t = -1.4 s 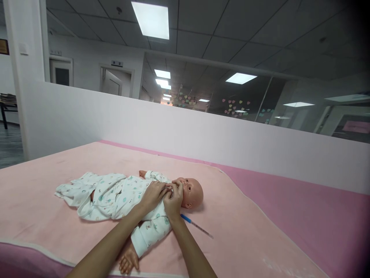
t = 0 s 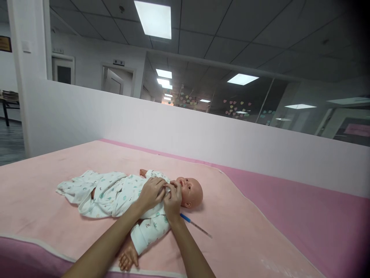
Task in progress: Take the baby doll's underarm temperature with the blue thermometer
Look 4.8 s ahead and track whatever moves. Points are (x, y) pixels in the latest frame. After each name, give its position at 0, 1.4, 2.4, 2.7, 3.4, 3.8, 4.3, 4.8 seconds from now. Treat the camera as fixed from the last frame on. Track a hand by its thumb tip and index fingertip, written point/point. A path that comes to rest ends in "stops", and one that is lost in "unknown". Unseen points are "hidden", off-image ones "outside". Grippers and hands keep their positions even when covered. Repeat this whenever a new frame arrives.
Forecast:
left hand: (163, 187)/(167, 187) (152, 190)/(154, 190) (152, 187)/(153, 188) (153, 189)/(151, 191) (139, 188)/(142, 190) (139, 188)/(140, 189) (140, 193)/(142, 192) (139, 191)/(142, 190)
right hand: (172, 192)/(164, 186) (160, 189)/(157, 191) stops

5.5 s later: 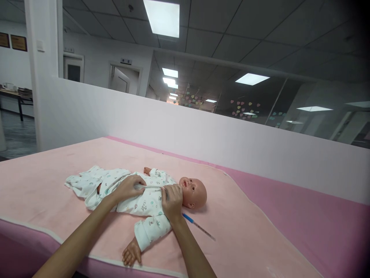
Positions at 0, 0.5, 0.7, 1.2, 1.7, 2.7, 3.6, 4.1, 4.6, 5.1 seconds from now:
thermometer with blue cap: (198, 225) (198, 225) (198, 225) (198, 225) (198, 225) (198, 225) (198, 225) (198, 225) (195, 214) (192, 203)
left hand: (143, 188)/(146, 187) (141, 188)/(143, 187) (140, 187)/(141, 186) (138, 183)/(139, 186) (142, 181)/(136, 188) (138, 183)/(139, 187) (136, 185)/(134, 186) (150, 170)/(151, 169) (169, 194)/(172, 187) (165, 173)/(165, 181)
right hand: (164, 188)/(162, 191) (164, 188)/(162, 191) (163, 188)/(162, 191) (164, 187)/(162, 190) (173, 184)/(171, 181) (178, 190)/(175, 183) (179, 192)/(175, 190) (201, 207)/(194, 205) unknown

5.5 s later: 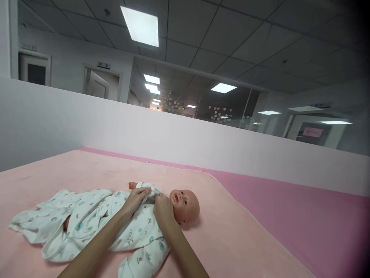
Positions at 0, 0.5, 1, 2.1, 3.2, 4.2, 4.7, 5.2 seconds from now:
left hand: (153, 189)/(155, 195) (145, 191)/(151, 181) (148, 192)/(147, 190) (152, 203)/(149, 187) (152, 201)/(149, 187) (151, 202)/(150, 202) (148, 191)/(150, 192) (151, 197)/(150, 199)
right hand: (161, 202)/(156, 203) (159, 205)/(155, 206) (161, 204)/(156, 206) (192, 192)/(184, 191) (191, 191)/(184, 195) (190, 193)/(186, 194) (162, 213)/(157, 205) (159, 216)/(155, 204)

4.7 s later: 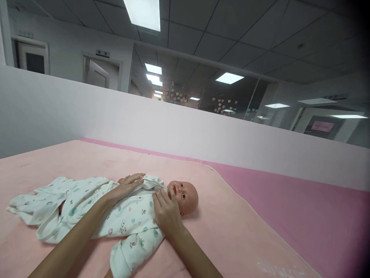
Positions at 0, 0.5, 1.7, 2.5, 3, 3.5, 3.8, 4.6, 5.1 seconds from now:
thermometer with blue cap: hidden hidden hidden (160, 189) (157, 190) (157, 192) (156, 193) (191, 239) (191, 239)
left hand: (145, 179)/(148, 180) (147, 186)/(147, 188) (149, 189)/(149, 188) (141, 185)/(146, 181) (136, 187)/(141, 184) (137, 186)/(143, 186) (137, 186)/(143, 188) (158, 194)/(164, 189) (153, 193)/(161, 190)
right hand: (159, 201)/(154, 194) (156, 203)/(152, 192) (172, 190)/(168, 188) (175, 193)/(175, 191) (171, 196)/(170, 191) (171, 197)/(169, 192) (170, 198)/(168, 194) (203, 231)/(200, 223) (157, 202)/(153, 193)

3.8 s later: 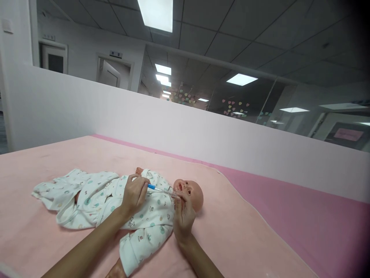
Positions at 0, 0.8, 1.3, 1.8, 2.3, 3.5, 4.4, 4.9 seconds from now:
thermometer with blue cap: (164, 192) (197, 240) stops
left hand: (146, 183)/(151, 186) (165, 193)/(171, 189) (160, 191)/(167, 189) (161, 190)/(167, 190) (164, 191)/(168, 192) (163, 192)/(169, 192) (162, 193)/(167, 194) (162, 192)/(165, 195)
right hand: (177, 197)/(176, 193) (209, 234)/(206, 226) (164, 200)/(160, 192) (168, 197)/(167, 190) (169, 194)/(166, 192) stops

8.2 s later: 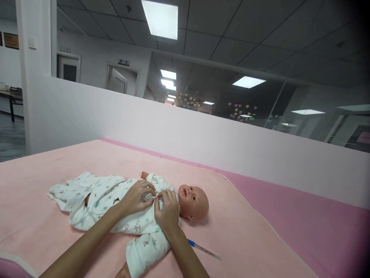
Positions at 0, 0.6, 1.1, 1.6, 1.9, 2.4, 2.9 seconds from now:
left hand: (153, 199)/(156, 198) (151, 198)/(156, 197) (151, 197)/(155, 198) (154, 194)/(155, 196) (153, 196)/(156, 198) (146, 201)/(149, 195) (137, 204)/(139, 202)
right hand: (159, 198)/(158, 199) (160, 197)/(159, 199) (160, 196)/(159, 199) (159, 195)/(157, 199) (162, 194)/(159, 192) (157, 197)/(153, 194) (153, 199)/(148, 201)

